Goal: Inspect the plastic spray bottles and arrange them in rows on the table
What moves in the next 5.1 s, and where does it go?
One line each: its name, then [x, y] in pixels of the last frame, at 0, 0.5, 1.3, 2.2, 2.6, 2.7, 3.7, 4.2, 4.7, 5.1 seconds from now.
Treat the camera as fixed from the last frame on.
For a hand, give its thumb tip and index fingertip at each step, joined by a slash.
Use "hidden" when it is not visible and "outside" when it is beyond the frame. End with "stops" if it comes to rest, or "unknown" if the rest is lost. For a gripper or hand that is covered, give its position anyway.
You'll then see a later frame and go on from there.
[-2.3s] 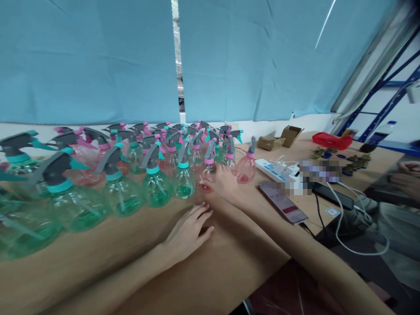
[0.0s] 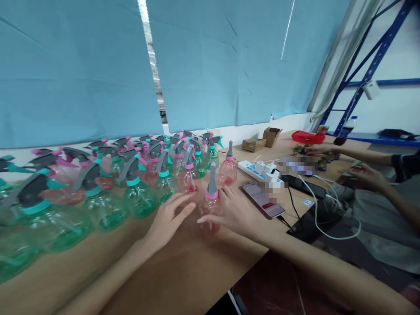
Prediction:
pink spray bottle with grey trigger head: [211, 207] [165, 228] [156, 217] [159, 212] [160, 211] [159, 210] [163, 208] [165, 208] [167, 206] [168, 206]
left hand: [193, 206]/[196, 197] [188, 201]/[186, 183] [172, 206]/[171, 207] [171, 207]/[170, 208] [171, 207]/[170, 209] [171, 207]/[175, 207] [174, 203]/[178, 201] stops
right hand: [201, 220]/[213, 197] [157, 263]/[178, 211] [194, 221]/[191, 209] [190, 220]/[186, 207] stops

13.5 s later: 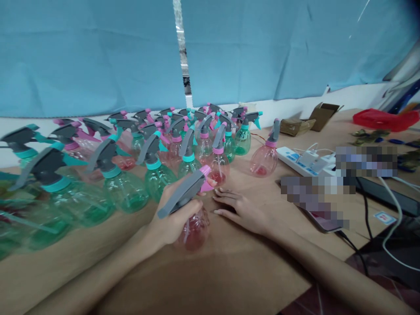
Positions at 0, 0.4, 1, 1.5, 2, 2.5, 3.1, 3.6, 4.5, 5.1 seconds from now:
pink spray bottle with grey trigger head: hidden [193, 219] [221, 205] [244, 199] [252, 167] [243, 157] stops
pink spray bottle with grey trigger head: [266, 154] [266, 154] [266, 154] [266, 154] [266, 154] [266, 154] [266, 154] [265, 153] [225, 208] [172, 243]
right hand: [218, 214]/[212, 198] [218, 213]/[210, 198] [232, 253]/[231, 200] [233, 228]/[243, 187] [246, 187]/[256, 164] [240, 170]/[250, 152] [273, 151]/[277, 152] [264, 143]/[265, 140] [218, 207]/[225, 194] [155, 285]/[165, 231]

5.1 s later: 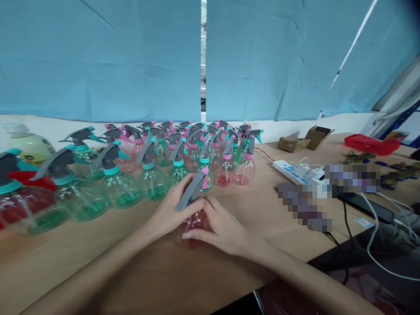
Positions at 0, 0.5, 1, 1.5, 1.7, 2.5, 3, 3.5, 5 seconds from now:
pink spray bottle with grey trigger head: [196, 215] [189, 213] [189, 209] [188, 208] [190, 207] stops
left hand: [203, 200]/[205, 181] [198, 196]/[205, 181] [195, 194]/[203, 186] [193, 193]/[200, 191] [195, 193]/[200, 189] [196, 193]/[201, 188] [196, 195]/[203, 183] [202, 192]/[204, 182] [197, 193]/[202, 188]
right hand: [188, 235]/[191, 206] [213, 215]/[207, 207] [211, 213]/[204, 205] stops

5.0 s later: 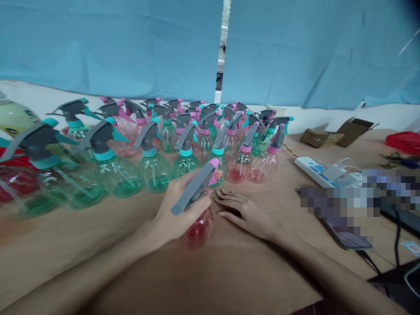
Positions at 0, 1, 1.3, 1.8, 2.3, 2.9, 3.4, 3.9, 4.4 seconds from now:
left hand: [207, 193]/[214, 187] [207, 193]/[212, 188] [206, 194]/[216, 185] [205, 192]/[206, 195] [204, 192]/[206, 191] [208, 189]/[214, 181] stops

